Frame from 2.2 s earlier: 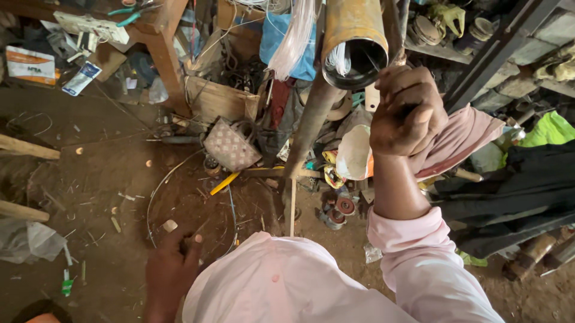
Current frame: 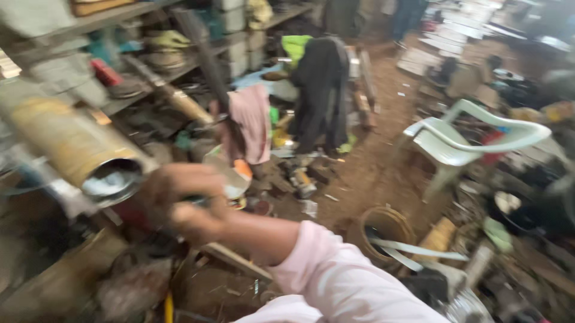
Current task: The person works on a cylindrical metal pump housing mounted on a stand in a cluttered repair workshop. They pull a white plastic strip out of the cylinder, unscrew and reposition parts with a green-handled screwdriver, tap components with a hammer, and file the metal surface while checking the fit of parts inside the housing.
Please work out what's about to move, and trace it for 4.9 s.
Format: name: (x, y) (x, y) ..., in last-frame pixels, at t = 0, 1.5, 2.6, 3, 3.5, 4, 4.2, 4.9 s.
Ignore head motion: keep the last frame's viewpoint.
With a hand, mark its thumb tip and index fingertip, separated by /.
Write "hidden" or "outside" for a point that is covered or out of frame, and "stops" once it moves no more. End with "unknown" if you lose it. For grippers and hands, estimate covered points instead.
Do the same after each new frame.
green-handled screwdriver: (162, 193) (214, 145) (136, 173) (113, 180) (143, 197) (152, 171) (157, 174) (168, 163)
left hand: (169, 294)/(165, 294) (147, 181)/(110, 166) (152, 175)/(147, 174) (150, 179)/(149, 180) (159, 182)/(155, 186) (129, 191)/(108, 183) (131, 187)/(123, 187) (119, 179)/(104, 177)
right hand: (182, 215)/(175, 217) (291, 143)/(272, 144) (128, 166)/(130, 171) (92, 182)/(112, 183) (157, 216)/(173, 216) (171, 174)/(182, 184) (174, 174)/(182, 184) (225, 154)/(220, 171)

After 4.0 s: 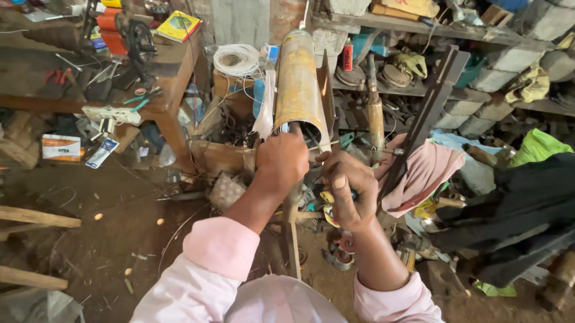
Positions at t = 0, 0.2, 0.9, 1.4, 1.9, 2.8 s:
green-handled screwdriver: (327, 161) (328, 167) (343, 167) (349, 176) (342, 168) (359, 190)
left hand: (296, 153)/(291, 137) (300, 152)/(296, 147) (299, 141)/(293, 132) (291, 175)/(285, 157) (281, 143)/(278, 136) (304, 154)/(290, 138)
right hand: (338, 177)/(334, 188) (340, 179)/(334, 188) (393, 204)/(371, 207) (393, 208)/(366, 213) (385, 209)/(358, 210) (410, 252)/(381, 242)

